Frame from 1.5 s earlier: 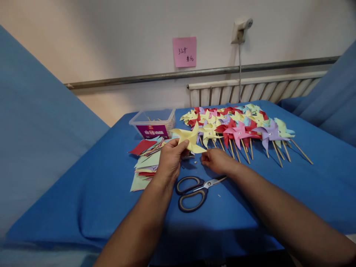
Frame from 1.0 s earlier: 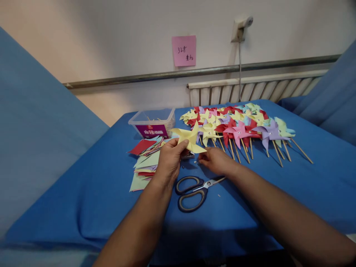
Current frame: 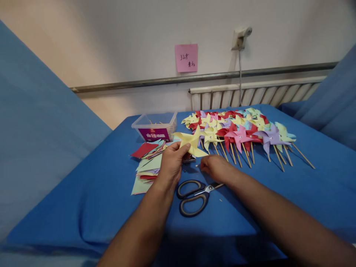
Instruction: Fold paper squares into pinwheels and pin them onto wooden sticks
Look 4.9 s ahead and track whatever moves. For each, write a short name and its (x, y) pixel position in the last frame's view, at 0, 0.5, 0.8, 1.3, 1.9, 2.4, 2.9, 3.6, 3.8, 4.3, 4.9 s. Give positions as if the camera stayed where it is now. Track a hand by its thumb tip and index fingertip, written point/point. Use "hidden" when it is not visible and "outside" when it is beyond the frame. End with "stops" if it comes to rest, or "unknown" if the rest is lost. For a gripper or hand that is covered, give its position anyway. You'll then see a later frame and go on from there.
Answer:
yellow paper pinwheel: (191, 142) (191, 142) (192, 142) (192, 143) (192, 143) (191, 143) (196, 146) stops
left hand: (193, 144)/(191, 144) (193, 144)/(191, 145) (193, 144)/(191, 145) (193, 144)/(191, 145) (193, 144)/(191, 145) (192, 144)/(190, 146) (199, 148)/(198, 150) (200, 150)/(197, 151) stops
right hand: (204, 169)/(202, 171) (205, 169)/(201, 170) (202, 169)/(198, 170) (204, 170)/(200, 171) (205, 168)/(203, 170) (206, 153)/(203, 154) (202, 151)/(199, 151) (204, 151)/(201, 150) stops

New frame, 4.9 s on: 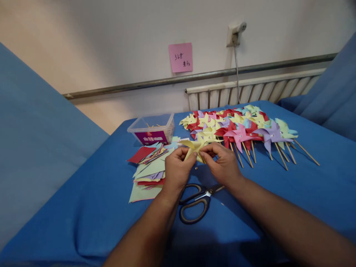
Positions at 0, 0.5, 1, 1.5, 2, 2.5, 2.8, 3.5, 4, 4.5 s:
right hand: (203, 153)/(201, 154) (202, 153)/(201, 153) (199, 154)/(205, 136) (199, 153)/(200, 151) (198, 154)/(198, 150) (199, 154)/(198, 149) (199, 154)/(198, 150) (200, 155)/(199, 152) (198, 153)/(198, 149) (199, 151)/(199, 148)

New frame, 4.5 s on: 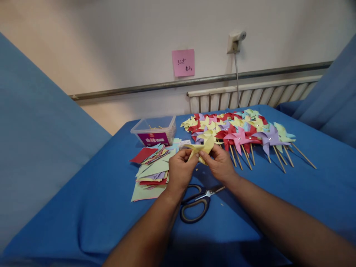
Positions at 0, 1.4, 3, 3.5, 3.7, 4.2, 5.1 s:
yellow paper pinwheel: (201, 149) (202, 147) (197, 150) (211, 166) (205, 169) (206, 167) (208, 164)
left hand: (201, 153)/(198, 154) (200, 154)/(196, 149) (198, 152)/(195, 150) (212, 165)/(210, 162) (214, 166)/(211, 168) (214, 161)/(210, 168) (208, 163)/(207, 160)
right hand: (200, 152)/(199, 149) (202, 150)/(202, 146) (209, 153)/(202, 151) (168, 122)/(165, 122) unknown

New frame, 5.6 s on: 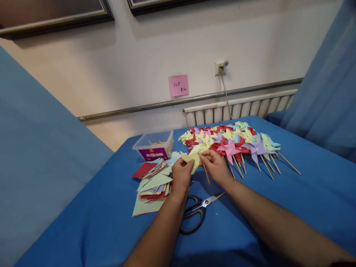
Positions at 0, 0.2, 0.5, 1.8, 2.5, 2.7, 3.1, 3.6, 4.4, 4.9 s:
wooden stick: (205, 170) (203, 172) (199, 176) stops
left hand: (195, 160)/(193, 158) (195, 158)/(193, 157) (194, 159)/(191, 159) (194, 161)/(191, 164) stops
right hand: (200, 157)/(201, 156) (198, 160)/(198, 161) (194, 164)/(196, 164) (193, 165)/(199, 169) (193, 166)/(199, 168) (194, 166)/(199, 168) (195, 165)/(199, 168) (195, 167)/(198, 168) stops

